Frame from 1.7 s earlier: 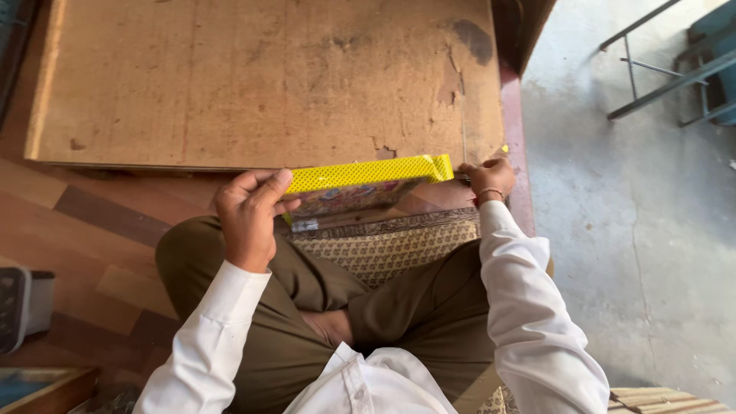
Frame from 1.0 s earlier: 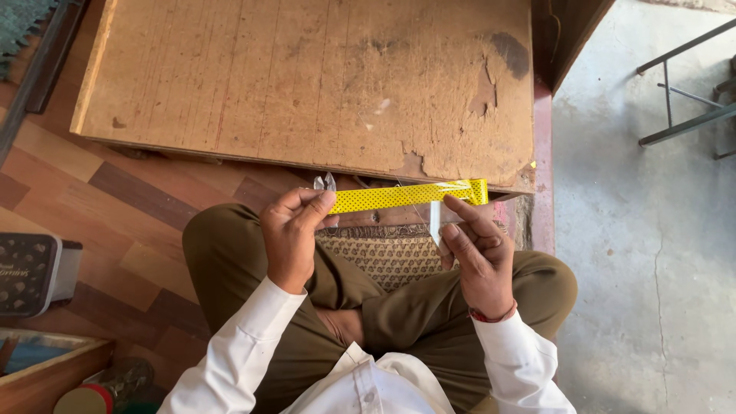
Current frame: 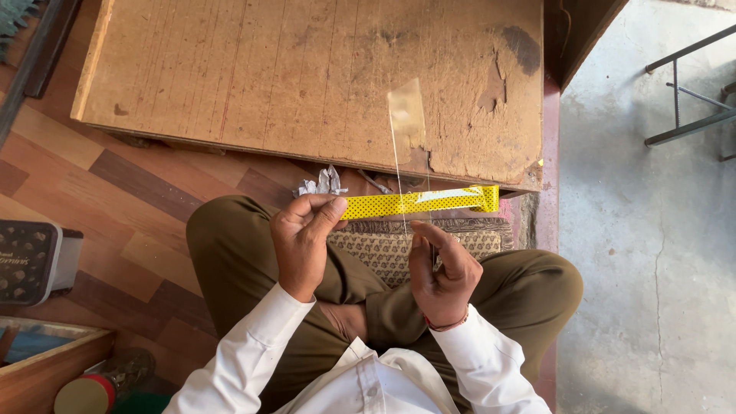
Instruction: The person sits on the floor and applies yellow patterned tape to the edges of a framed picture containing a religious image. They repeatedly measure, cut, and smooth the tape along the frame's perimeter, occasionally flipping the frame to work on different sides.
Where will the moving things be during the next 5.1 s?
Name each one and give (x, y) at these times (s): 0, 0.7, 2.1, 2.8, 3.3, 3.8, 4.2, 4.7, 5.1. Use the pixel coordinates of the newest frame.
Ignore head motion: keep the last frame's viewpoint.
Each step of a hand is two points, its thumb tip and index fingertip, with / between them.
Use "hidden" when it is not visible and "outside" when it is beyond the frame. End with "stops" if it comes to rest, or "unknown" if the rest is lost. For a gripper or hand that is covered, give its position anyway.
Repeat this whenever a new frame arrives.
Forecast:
framed religious picture: (403, 206) (395, 218) (398, 202) (401, 192) (399, 200) (408, 189) (408, 191) stops
yellow dotted tape roll: (490, 199) (490, 208) (502, 200) (490, 182) (498, 186) (509, 191) (506, 194) (502, 196) (507, 202)
clear glass strip: (411, 155) (405, 194) (528, 143) stops
left hand: (339, 200)/(342, 202) (338, 214)/(340, 213) (368, 198)/(363, 187) (376, 189)/(376, 165) (349, 186)/(332, 164) (404, 185)/(416, 157) (396, 182)/(417, 157) (384, 178)/(406, 167) (413, 173)/(407, 172)
right hand: (421, 236)/(422, 222) (410, 211)/(418, 185) (419, 213)/(422, 191) (410, 184)/(408, 166) (471, 205)/(467, 186) (384, 245)/(402, 241) (355, 258)/(380, 239) (363, 230)/(373, 235) (415, 201)/(435, 171)

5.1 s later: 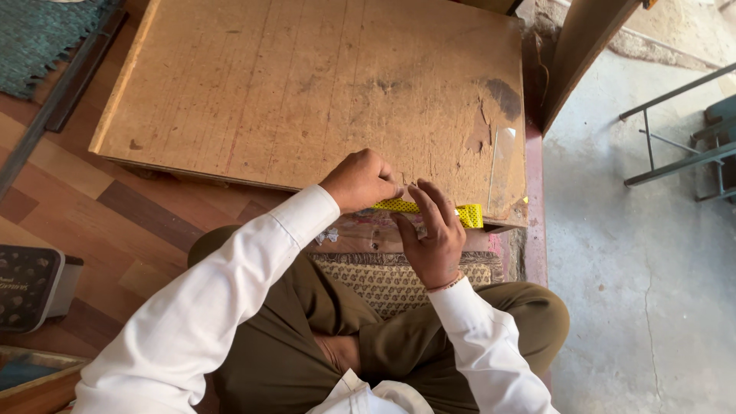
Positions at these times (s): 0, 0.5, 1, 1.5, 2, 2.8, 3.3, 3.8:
framed religious picture: (389, 209) (389, 208) (382, 219) (373, 217) (371, 176) (373, 167) stops
yellow dotted tape roll: (473, 215) (472, 215) (448, 231) (431, 242) (415, 252) (413, 242) (411, 249) (278, 211)
left hand: (397, 191)/(392, 191) (385, 160)/(386, 157) (349, 209)/(358, 196) (343, 188)/(346, 173) (340, 180)/(341, 164) (400, 251)/(403, 235) (401, 258)/(403, 255) (290, 213)/(271, 208)
right hand: (397, 213)/(411, 188) (397, 218)/(395, 199) (404, 224)/(404, 206) (423, 225)/(423, 206) (431, 212)/(422, 213) (431, 212)/(421, 215) (431, 213)/(420, 217) (438, 212)/(427, 217)

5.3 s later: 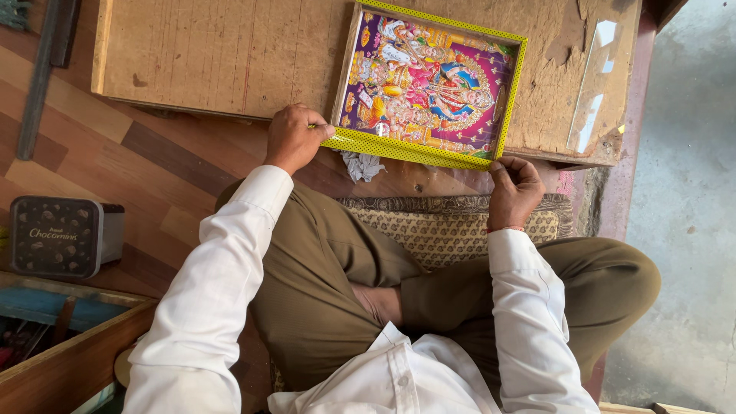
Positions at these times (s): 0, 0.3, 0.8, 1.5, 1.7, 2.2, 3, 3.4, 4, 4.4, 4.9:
framed religious picture: (428, 86) (428, 85) (434, 88) (450, 105) (464, 114) (399, 165) (410, 183) (414, 186) (407, 185) (408, 183) (399, 181)
left hand: (332, 130)/(324, 129) (332, 129)/(324, 127) (348, 144)/(342, 143) (377, 173)/(371, 179) (389, 184)/(374, 173) (398, 174)/(398, 166) (420, 167)/(409, 178) (424, 172)/(408, 181) (421, 166)/(407, 176) (427, 159)/(413, 162) (328, 171)/(326, 169)
right hand: (495, 162)/(500, 160) (499, 161)/(506, 154) (463, 135)/(490, 154) (429, 146)/(432, 135) (461, 168)/(463, 155) (474, 195)/(470, 173) (468, 188)/(470, 175) (482, 174)/(481, 173) (438, 207)/(439, 181) (418, 212)/(422, 185) (413, 203)/(413, 180)

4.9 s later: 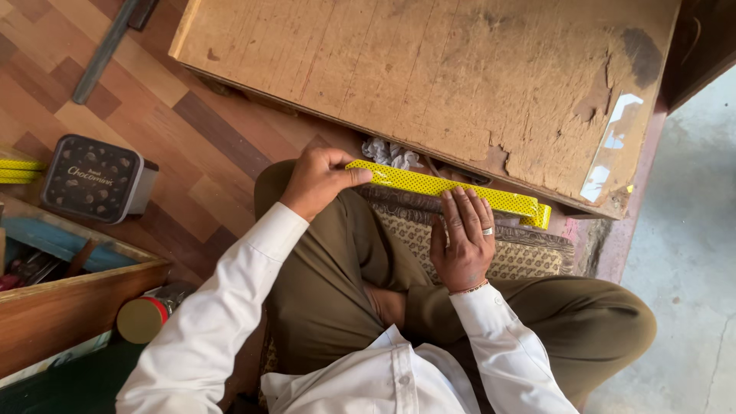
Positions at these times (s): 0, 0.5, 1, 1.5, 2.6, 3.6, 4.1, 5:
framed religious picture: (431, 192) (431, 194) (435, 199) (423, 203) (431, 191) (474, 109) stops
yellow dotted tape roll: hidden hidden hidden (526, 219) hidden (482, 211) (477, 207) (372, 161)
left hand: (366, 170)/(362, 169) (363, 163)/(362, 169) (367, 163)/(366, 155) (511, 224)/(518, 209) (357, 178)/(356, 162) (411, 153)/(414, 161) (461, 225)/(470, 213) (392, 167)/(387, 152)
right hand: (441, 215)/(447, 192) (409, 198)/(412, 182) (402, 200)/(411, 182) (547, 213)/(536, 204) (486, 212)/(503, 190) (503, 183)/(487, 180) (506, 180)/(493, 178) (499, 207)/(510, 191)

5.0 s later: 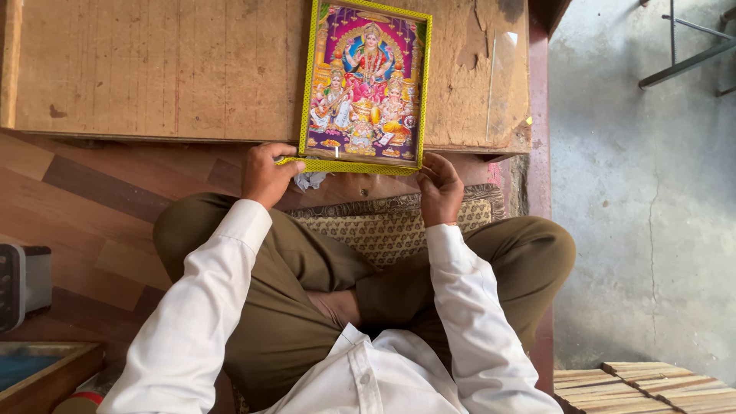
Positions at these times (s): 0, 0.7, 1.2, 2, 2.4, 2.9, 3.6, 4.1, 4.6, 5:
yellow dotted tape roll: (279, 164) hidden hidden hidden hidden hidden hidden hidden hidden (211, 104)
clear glass strip: (501, 85) (501, 85) (501, 85) (501, 85) (497, 87) (482, 82) (343, 190) (322, 153) (481, 97) (474, 98)
left hand: (302, 164)/(292, 150) (304, 151)/(296, 150) (304, 151)/(296, 153) (321, 165)/(320, 168) (330, 165)/(330, 169) (333, 161)/(332, 161) (331, 161)/(335, 163) (329, 162)/(335, 162) (240, 97)/(186, 46) (328, 138)/(324, 154)
right hand: (421, 171)/(426, 153) (419, 165)/(422, 162) (418, 164)/(422, 161) (333, 161)/(356, 157) (488, 124)/(511, 132) (477, 107)/(504, 93) (350, 204)/(358, 165) (347, 196)/(354, 158) (480, 113)/(507, 91) (328, 153)/(340, 134)

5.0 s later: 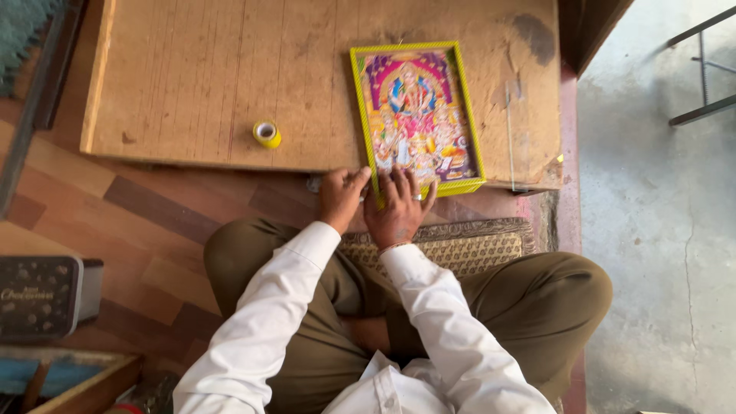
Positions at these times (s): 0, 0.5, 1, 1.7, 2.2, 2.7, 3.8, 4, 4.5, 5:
framed religious picture: (416, 120) (457, 138) (459, 131) (429, 112) (419, 129) (414, 134) (398, 134) (400, 133) (424, 142) (409, 136)
left hand: (369, 168)/(364, 183) (450, 192)/(452, 198) (403, 117)/(386, 104) (384, 82)/(369, 67) (359, 91)/(357, 96) (358, 87)/(353, 98) (350, 93)/(347, 100) (339, 81)/(328, 71) (414, 140)/(448, 94) (504, 135)/(525, 106)
right hand: (370, 183)/(383, 165) (456, 201)/(457, 193) (555, 206)/(550, 183) (526, 113)/(526, 98) (520, 107)/(516, 95) (539, 99)/(530, 106) (422, 129)/(430, 107) (422, 127)/(430, 103) (536, 115)/(539, 110) (556, 118)/(531, 117)

